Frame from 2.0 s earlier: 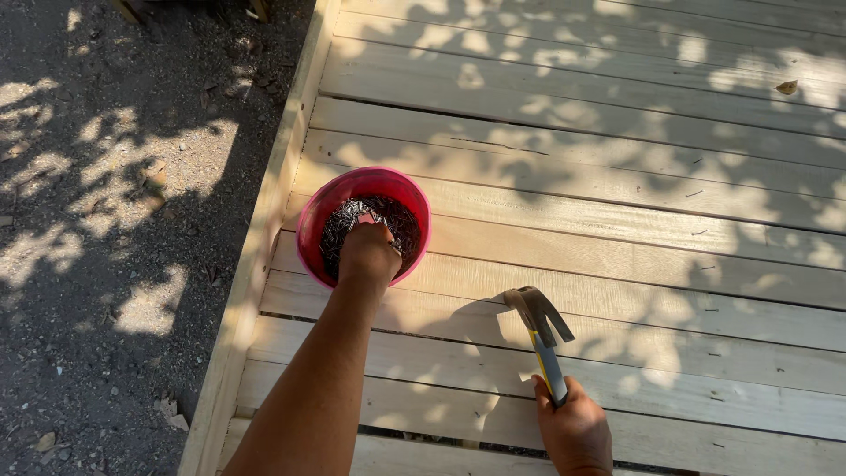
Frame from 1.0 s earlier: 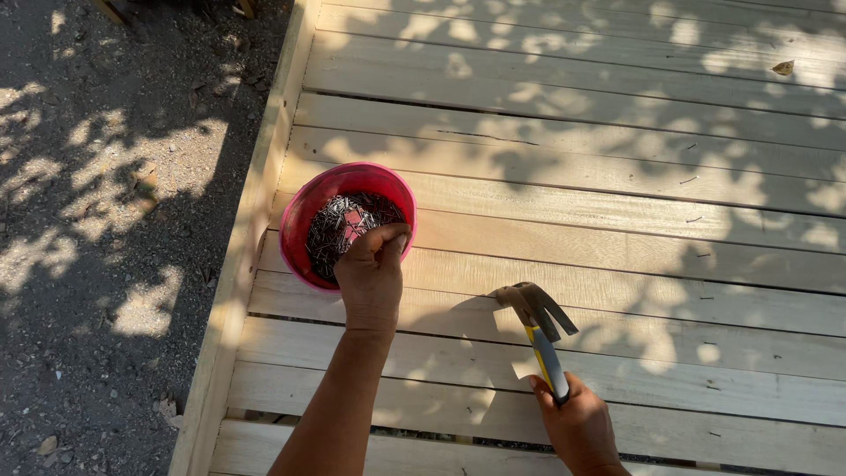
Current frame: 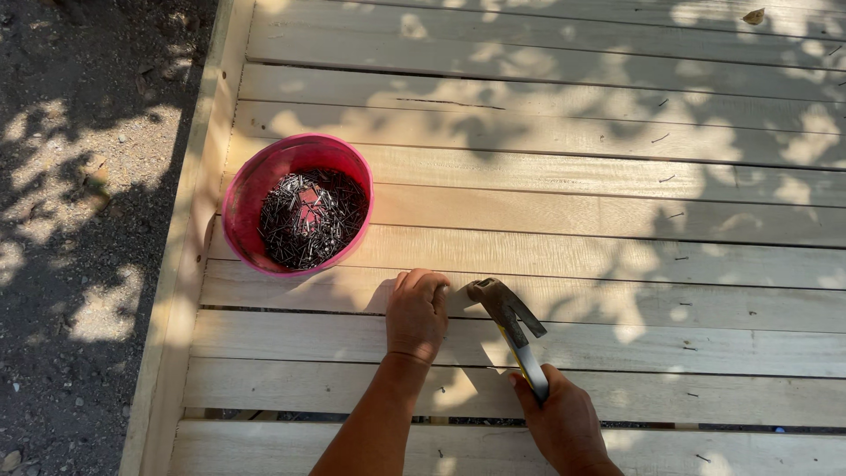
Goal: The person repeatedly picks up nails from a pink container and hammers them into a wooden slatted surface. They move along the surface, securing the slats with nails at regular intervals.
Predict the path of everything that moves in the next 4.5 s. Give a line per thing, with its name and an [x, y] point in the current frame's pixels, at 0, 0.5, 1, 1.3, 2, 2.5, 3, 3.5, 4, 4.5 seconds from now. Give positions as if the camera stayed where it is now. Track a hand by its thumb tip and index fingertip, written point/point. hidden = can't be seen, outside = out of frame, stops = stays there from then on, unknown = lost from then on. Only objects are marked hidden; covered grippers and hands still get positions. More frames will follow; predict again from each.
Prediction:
claw hammer with grey and yellow handle: [517, 341] [513, 340] [512, 326] [500, 333] [515, 332] [512, 288] [511, 294] [513, 295] [512, 295] [511, 302]
left hand: [444, 287]/[446, 285] [449, 288]/[450, 288] [424, 287]/[429, 287] [421, 283]/[430, 284] [426, 285]/[432, 285] [429, 282]/[435, 277] [347, 230]/[345, 225] [330, 208]/[337, 203] [338, 225]/[336, 199] [349, 209]/[356, 201]
right hand: [512, 376]/[533, 402] [507, 382]/[521, 403] [504, 368]/[524, 372] [504, 382]/[527, 399] [501, 369]/[508, 369] [500, 329]/[514, 340] [502, 333]/[515, 341] [502, 333]/[512, 342] [502, 332]/[515, 338] [501, 334]/[515, 349]

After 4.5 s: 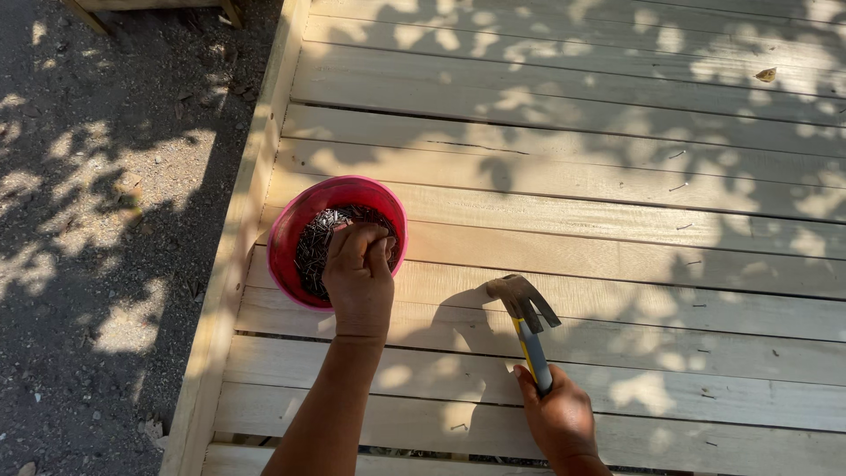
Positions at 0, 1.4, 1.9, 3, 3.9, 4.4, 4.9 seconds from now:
claw hammer with grey and yellow handle: [527, 337] [527, 329] [532, 326] [513, 330] [527, 280] [531, 290] [532, 292]
pink plastic container of nails: [337, 242] [337, 242] [337, 242] [337, 242] [339, 242] [342, 251] [313, 215]
small steel nail: [387, 238] [477, 283] stops
left hand: [379, 243]/[386, 236] [475, 291]/[473, 289] [451, 291]/[449, 287] [446, 286]/[447, 286] [383, 236]/[374, 217] [372, 220]/[366, 218] [361, 215]/[350, 202]
right hand: [517, 369]/[531, 384] [519, 371]/[530, 381] [520, 370]/[534, 386] [510, 371]/[523, 391] [516, 319]/[532, 335] [522, 327]/[536, 346] [522, 328]/[537, 344]

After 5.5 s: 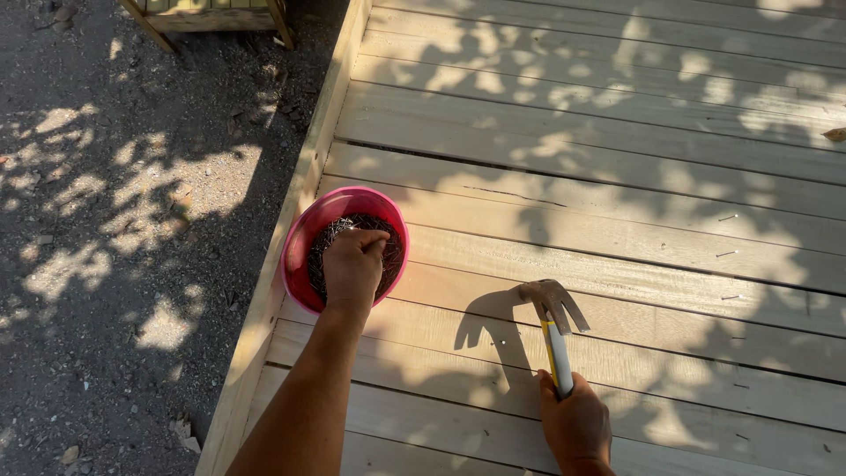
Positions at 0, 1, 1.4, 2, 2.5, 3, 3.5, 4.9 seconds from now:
claw hammer with grey and yellow handle: [553, 336] [548, 339] [546, 344] [547, 344] [548, 342] [547, 341] [539, 343] [534, 322]
small steel nail: [385, 239] [464, 248] [483, 283] [498, 292] [501, 293] [503, 292] [497, 292] [496, 296]
left hand: [382, 241]/[384, 237] [458, 253]/[464, 233] [480, 287]/[479, 280] [493, 292]/[493, 291] [488, 300]/[496, 293] [493, 299]/[499, 294] [494, 297]/[495, 300] [477, 292]/[480, 292]
right hand: [540, 373]/[555, 391] [536, 376]/[546, 391] [533, 383]/[544, 401] [533, 380]/[545, 399] [535, 380]/[546, 401] [535, 381]/[548, 398] [533, 389]/[552, 408] [533, 371]/[554, 385]

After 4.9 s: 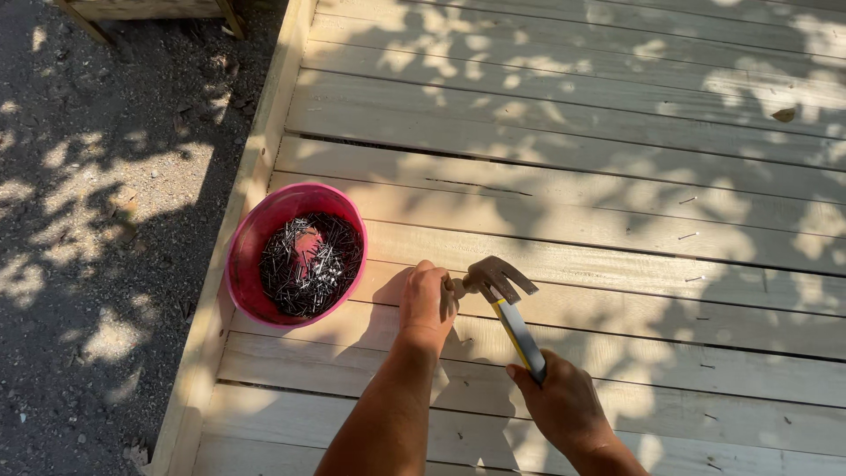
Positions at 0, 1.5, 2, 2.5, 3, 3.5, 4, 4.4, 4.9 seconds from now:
claw hammer with grey and yellow handle: [506, 315] [524, 290] [523, 293] [522, 295] [519, 299] [522, 306] [528, 296] [523, 293] [520, 293]
small steel nail: hidden [340, 241] [333, 231] [469, 244] [475, 252] stops
left hand: [448, 288]/[451, 287] [337, 236]/[341, 235] [332, 236]/[337, 220] [468, 244]/[467, 241] [462, 263]/[471, 253] [469, 260]/[469, 260] [447, 259]/[451, 262] stops
right hand: [507, 365]/[530, 378] [513, 333]/[526, 345] [513, 335]/[528, 345] [514, 339]/[524, 351] [511, 342]/[521, 352] [514, 346]/[527, 362] [517, 333]/[528, 344] [519, 332]/[540, 349] [510, 331]/[525, 339]

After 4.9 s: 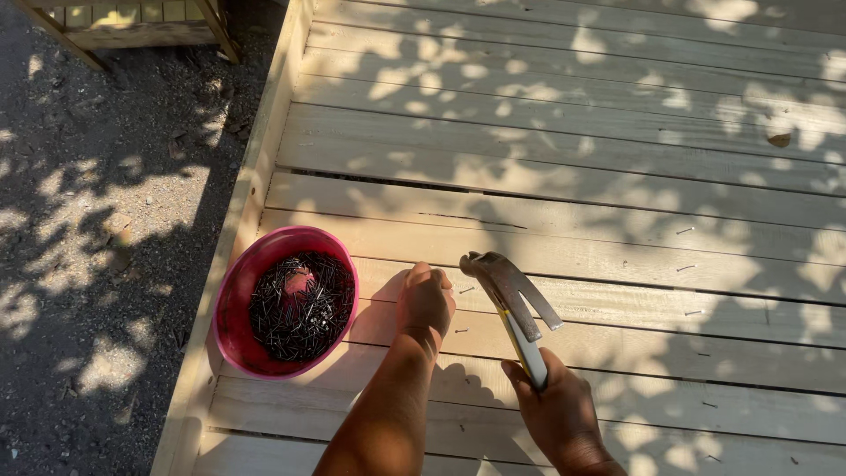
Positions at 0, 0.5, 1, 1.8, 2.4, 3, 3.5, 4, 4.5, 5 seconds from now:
claw hammer with grey and yellow handle: [517, 325] [531, 289] [532, 290] [530, 291] [532, 292] [531, 294] [528, 295] [527, 299] [527, 299] [525, 290]
small steel nail: hidden hidden hidden [346, 238] [351, 233] [352, 217] [438, 232] [469, 246] stops
left hand: [440, 284]/[444, 290] [423, 274]/[420, 257] [358, 252]/[355, 232] [345, 239]/[345, 237] [344, 232]/[348, 233] [350, 222]/[357, 215] [437, 238]/[436, 222] [467, 246]/[466, 244] stops
right hand: [507, 367]/[523, 373] [518, 335]/[529, 342] [519, 332]/[533, 345] [517, 332]/[529, 349] [519, 334]/[532, 351] [519, 334]/[531, 351] [516, 336]/[528, 353] [516, 342]/[529, 365] [516, 343]/[528, 358] [511, 333]/[528, 347]

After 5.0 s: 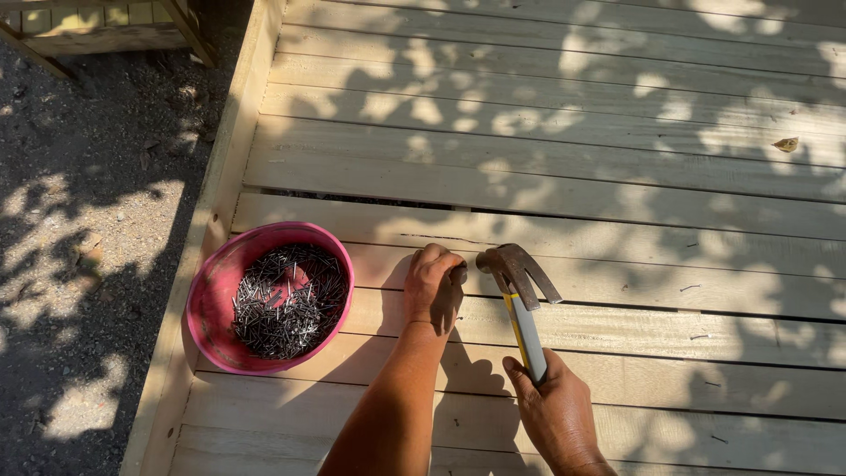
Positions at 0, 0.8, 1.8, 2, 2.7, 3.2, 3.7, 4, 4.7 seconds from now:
claw hammer with grey and yellow handle: [518, 311] [518, 290] [510, 304] [511, 305] [510, 305] [510, 306] [509, 306] [512, 305] [498, 307]
small steel nail: [463, 267] [454, 267] [466, 252] [469, 256] [442, 254] [455, 264] stops
left hand: [456, 269]/[459, 263] [451, 256]/[451, 257] [448, 266]/[463, 252] [459, 266]/[469, 260] [432, 261]/[441, 254] [446, 267]/[454, 262] [453, 278]/[457, 266] [454, 281]/[460, 271] [459, 272]/[458, 271]
right hand: [505, 359]/[523, 371] [500, 338]/[519, 357] [503, 349]/[519, 372] [503, 350]/[518, 370] [502, 349]/[517, 370] [502, 350]/[519, 370] [501, 351]/[518, 374] [503, 352]/[516, 364] [495, 359]/[513, 377]

